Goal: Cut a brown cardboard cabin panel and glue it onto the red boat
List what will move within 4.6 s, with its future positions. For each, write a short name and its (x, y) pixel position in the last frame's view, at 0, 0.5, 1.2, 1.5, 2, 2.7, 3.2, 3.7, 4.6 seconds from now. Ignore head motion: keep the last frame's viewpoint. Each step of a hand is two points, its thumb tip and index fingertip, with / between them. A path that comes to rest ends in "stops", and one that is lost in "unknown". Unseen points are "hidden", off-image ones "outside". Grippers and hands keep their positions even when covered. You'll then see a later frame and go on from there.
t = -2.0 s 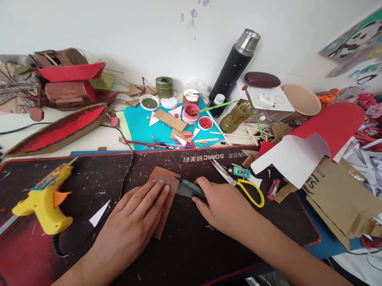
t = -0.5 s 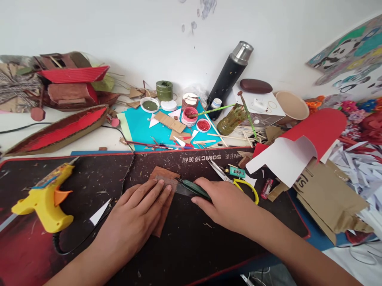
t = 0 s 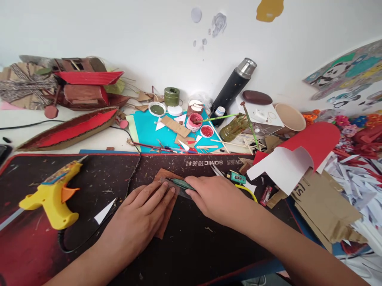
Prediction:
green utility knife: (183, 185) (181, 184) (176, 181) (177, 182) (181, 183) (180, 182) (180, 182) (182, 183) (187, 185)
right hand: (189, 190)/(191, 189) (190, 189)/(190, 188) (188, 186)/(184, 185) (189, 185)/(185, 185) (194, 189)/(188, 185) (192, 189)/(188, 184) (192, 188)/(186, 185) (193, 191)/(189, 188) (196, 190)/(197, 188)

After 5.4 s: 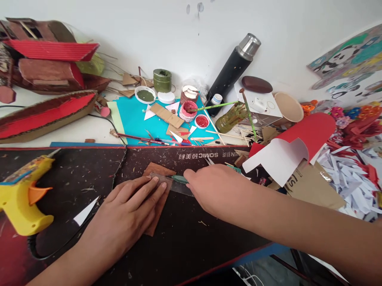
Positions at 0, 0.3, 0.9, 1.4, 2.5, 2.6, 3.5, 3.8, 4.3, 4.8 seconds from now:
green utility knife: (182, 180) (181, 179) (177, 179) (177, 179) (177, 180) (173, 179) (178, 179) (178, 180) (183, 182) (188, 187)
right hand: (192, 185)/(191, 183) (191, 183)/(193, 182) (193, 186)/(187, 182) (193, 194)/(184, 181) (191, 195)/(184, 183) (190, 194)/(183, 183) (188, 187)/(186, 184) (188, 184)/(189, 184) (191, 188)/(191, 186) (193, 197)/(194, 188)

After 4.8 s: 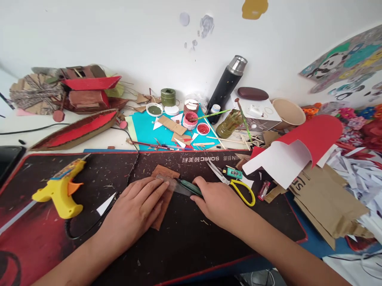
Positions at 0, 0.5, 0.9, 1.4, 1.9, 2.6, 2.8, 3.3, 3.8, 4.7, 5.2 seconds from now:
green utility knife: (191, 188) (192, 187) (181, 180) (177, 179) (175, 177) (181, 179) (181, 179) (179, 177) (173, 177) (175, 177) (177, 177)
clear plastic ruler: (181, 189) (186, 203) (187, 203) (186, 202) (186, 202) (186, 203) (186, 203) (186, 202) (183, 201) (186, 202) (187, 202)
left hand: (162, 200)/(169, 185) (159, 202)/(165, 193) stops
right hand: (195, 196)/(197, 188) (190, 197)/(191, 190) (185, 185)/(186, 184) (183, 183)/(185, 183) (190, 183)/(185, 182) (189, 184)/(191, 183) (190, 184)/(191, 183) (187, 182)/(188, 182) (188, 184)/(183, 181) stops

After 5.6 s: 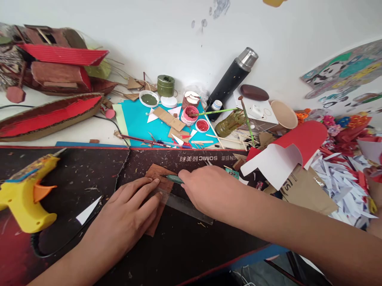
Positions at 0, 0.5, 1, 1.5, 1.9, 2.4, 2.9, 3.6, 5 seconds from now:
green utility knife: (177, 180) (179, 180) (176, 178) (175, 178) (173, 178) (178, 179) (181, 181) (190, 200) (190, 199)
clear plastic ruler: (184, 206) (187, 205) (186, 205) (185, 206) (184, 205) (186, 207) (186, 206) (177, 202) (170, 199)
brown cardboard panel: (158, 198) (161, 197) (160, 198) (159, 197) (160, 197) (160, 197) (159, 198) (159, 199) (167, 201)
left hand: (157, 206)/(164, 196) (158, 207)/(163, 197) (156, 206)/(163, 197) (155, 206)/(166, 195) (158, 207)/(162, 196) (157, 207)/(163, 196) (154, 207)/(162, 197) (158, 201)/(158, 189) (135, 211)/(145, 193)
right hand: (187, 185)/(187, 183) (191, 185)/(188, 182) (187, 183)/(186, 182) (185, 182)/(183, 180) (185, 186)/(181, 182) (192, 188)/(186, 182) (191, 188)/(190, 186) (187, 214)/(191, 199) (193, 208)/(196, 201)

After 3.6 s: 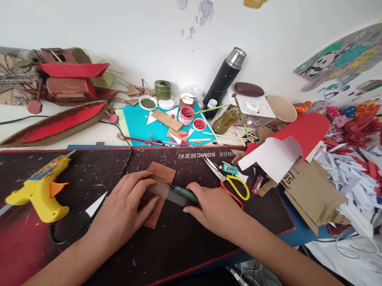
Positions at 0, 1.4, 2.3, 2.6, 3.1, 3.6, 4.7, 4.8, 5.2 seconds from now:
green utility knife: (188, 195) (187, 194) (182, 191) (182, 190) (183, 191) (184, 191) (186, 192) stops
clear plastic ruler: (174, 197) (167, 193) (164, 190) (163, 190) (165, 190) (165, 190) (168, 192) stops
left hand: (156, 196)/(156, 185) (134, 204)/(142, 187) (143, 212)/(159, 192) (142, 214)/(159, 194) (143, 213)/(157, 192) (144, 214)/(159, 193) (142, 214)/(160, 193) (143, 214)/(159, 193) (145, 212)/(160, 193)
right hand: (185, 209)/(188, 194) (190, 202)/(193, 196) (185, 199)/(188, 194) (185, 199)/(188, 193) (186, 199)/(189, 192) stops

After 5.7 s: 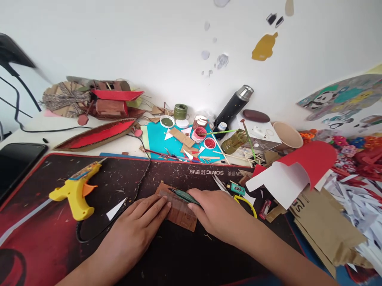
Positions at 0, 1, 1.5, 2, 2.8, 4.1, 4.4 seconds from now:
green utility knife: (186, 197) (179, 197) (178, 196) (178, 195) (180, 197) (178, 196) (183, 196)

